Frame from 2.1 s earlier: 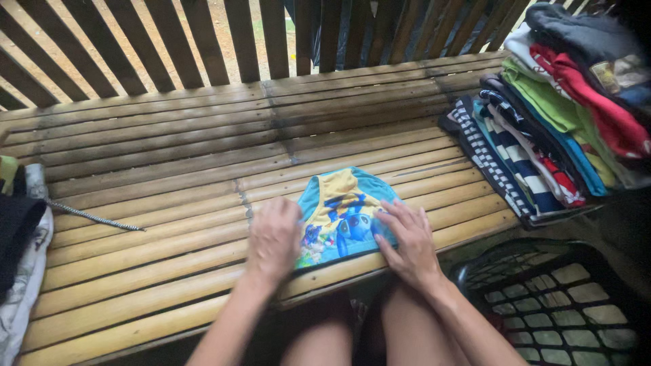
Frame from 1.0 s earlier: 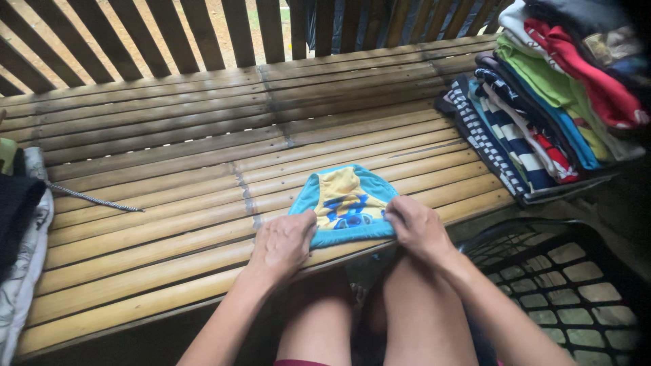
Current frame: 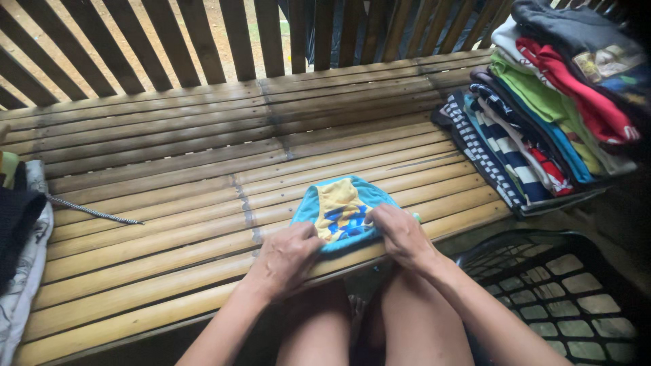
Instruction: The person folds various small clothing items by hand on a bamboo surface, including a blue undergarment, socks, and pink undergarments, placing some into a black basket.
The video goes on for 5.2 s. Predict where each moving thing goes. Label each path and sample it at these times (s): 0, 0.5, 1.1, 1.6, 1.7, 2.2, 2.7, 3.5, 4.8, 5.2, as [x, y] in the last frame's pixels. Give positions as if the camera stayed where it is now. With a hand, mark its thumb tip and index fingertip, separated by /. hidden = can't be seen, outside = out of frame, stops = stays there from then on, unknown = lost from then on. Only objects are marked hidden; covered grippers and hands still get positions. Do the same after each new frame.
blue and yellow cartoon briefs: [343, 216] [344, 209] [343, 204] [341, 204] [342, 203] [339, 197] [340, 198] [353, 214] [357, 247] [334, 221]
left hand: [319, 258]/[323, 246] [306, 227]/[307, 226] [322, 240]/[325, 229] [313, 212]/[315, 205] [317, 217]/[327, 213] [324, 217]/[326, 208] [318, 203]/[316, 197] [357, 217]/[345, 206] [350, 249]/[353, 232] [326, 220]/[340, 216]
right hand: [383, 223]/[371, 219] [377, 200]/[387, 201] [375, 228]/[363, 220] [365, 205]/[363, 198] [364, 216]/[357, 213] [365, 200]/[358, 197] [360, 191]/[362, 186] [357, 200]/[355, 196] [360, 220]/[358, 206] [341, 288]/[343, 260]

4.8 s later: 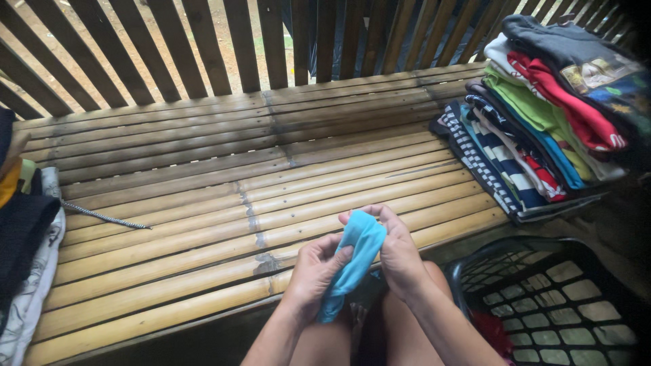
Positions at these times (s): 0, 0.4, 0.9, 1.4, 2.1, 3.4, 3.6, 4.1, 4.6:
blue and yellow cartoon briefs: [357, 249] [335, 225] [345, 245] [354, 249] [359, 242] [364, 251] [360, 248] [353, 250] [347, 231]
left hand: [351, 251]/[354, 236] [328, 224]/[341, 220] [328, 246]/[348, 248] [342, 257]/[352, 255] [354, 250]/[348, 246] [353, 246]/[354, 242] [346, 244]/[355, 241] [346, 245]/[356, 250] [346, 231]/[346, 222]
right hand: [360, 223]/[358, 211] [342, 290]/[344, 264] [369, 258]/[364, 240] [347, 258]/[358, 231] [356, 247]/[360, 228] [370, 254]/[371, 243] [368, 246]/[362, 237] [361, 247]/[353, 240] [362, 264]/[367, 245]

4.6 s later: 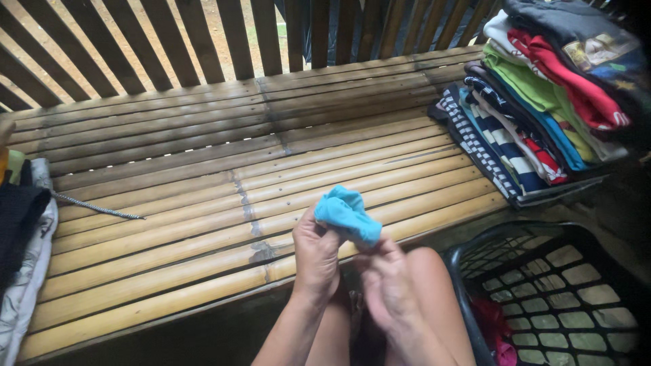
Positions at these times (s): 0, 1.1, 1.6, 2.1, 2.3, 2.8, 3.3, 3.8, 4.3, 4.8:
blue and yellow cartoon briefs: [347, 216] [375, 250] [381, 238] [391, 248] [396, 252] [406, 231] [422, 247] [480, 250] outside [563, 312]
left hand: [346, 216]/[346, 206] [341, 245]/[352, 238] [363, 248]/[356, 237] [346, 239]/[354, 235] [345, 241]/[369, 234] [362, 242]/[358, 233] [362, 243]/[364, 239] [407, 220]/[391, 221] [555, 301]/[552, 285] [540, 313]/[538, 303]
right hand: [363, 250]/[367, 230] [396, 232]/[379, 229] [396, 235]/[393, 231] [411, 234]/[393, 234] [408, 228]/[402, 236] [411, 231]/[408, 225] [430, 227]/[423, 231] [434, 253]/[429, 242] [537, 304]/[534, 298] [486, 328]/[488, 325]

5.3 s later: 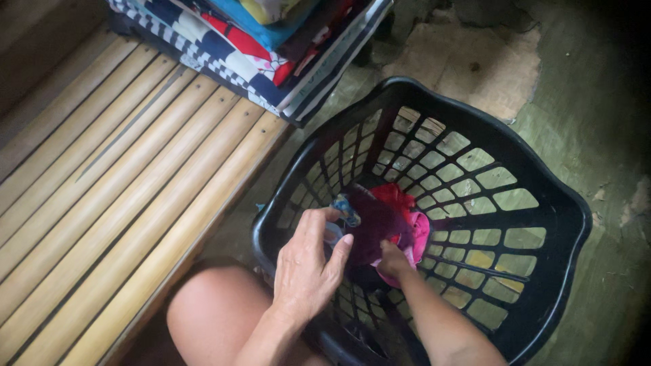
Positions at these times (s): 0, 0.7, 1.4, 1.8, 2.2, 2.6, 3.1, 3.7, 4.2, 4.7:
left hand: [348, 238]/[335, 216] [263, 204]/[309, 195] outside outside outside outside unknown
right hand: [376, 262]/[382, 235] [322, 336]/[325, 331] outside/[3, 345] outside outside [44, 346]/[29, 322] [54, 355]/[40, 365] outside/[75, 362] outside outside

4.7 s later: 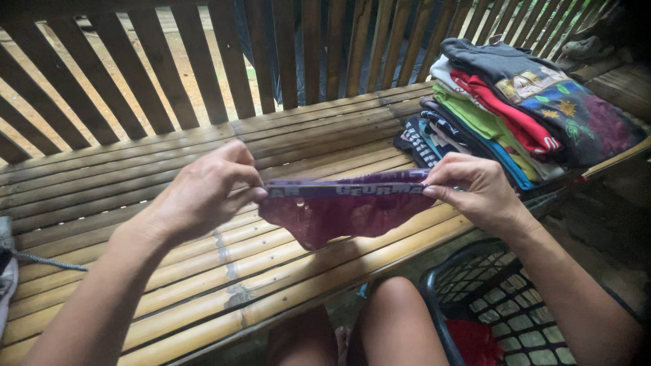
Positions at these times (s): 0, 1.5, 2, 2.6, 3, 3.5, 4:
purple briefs with lettered waistband: [341, 208] [314, 228] [311, 224] [312, 221] [311, 219] [308, 213] [306, 207]
left hand: [260, 194]/[262, 189] [257, 264]/[259, 259] [259, 254]/[264, 246] [265, 257]/[274, 250] [265, 237]/[263, 234] [296, 252]/[300, 241] [281, 227]/[284, 225]
right hand: [428, 193]/[426, 188] [381, 246]/[379, 243] [367, 238]/[361, 236] [359, 240]/[348, 237] [352, 218]/[356, 215] [334, 243]/[326, 234] [337, 217]/[330, 212]

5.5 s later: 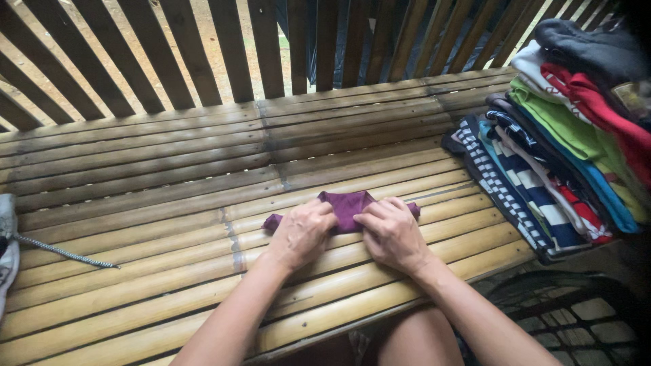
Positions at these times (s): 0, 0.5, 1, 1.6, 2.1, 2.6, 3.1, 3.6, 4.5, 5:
purple briefs with lettered waistband: [345, 211] [348, 207] [356, 211] [354, 226] [374, 252] [372, 270] [362, 256] [376, 281] [387, 263] [375, 286]
left hand: [326, 230]/[333, 226] [331, 208]/[330, 207] [345, 220]/[346, 213] [351, 213]/[353, 227] [368, 254]/[373, 247] [372, 262]/[380, 249] [356, 259]/[369, 263] [371, 282]/[380, 262] [391, 284]/[377, 282] [345, 251]/[353, 260]
right hand: [367, 229]/[358, 219] [366, 208]/[366, 205] [367, 204]/[372, 202] [391, 224]/[383, 195] [386, 229]/[374, 208] [380, 244]/[367, 221] [376, 287]/[370, 278] [394, 278]/[409, 239] [381, 275]/[391, 254] [385, 290]/[380, 267]

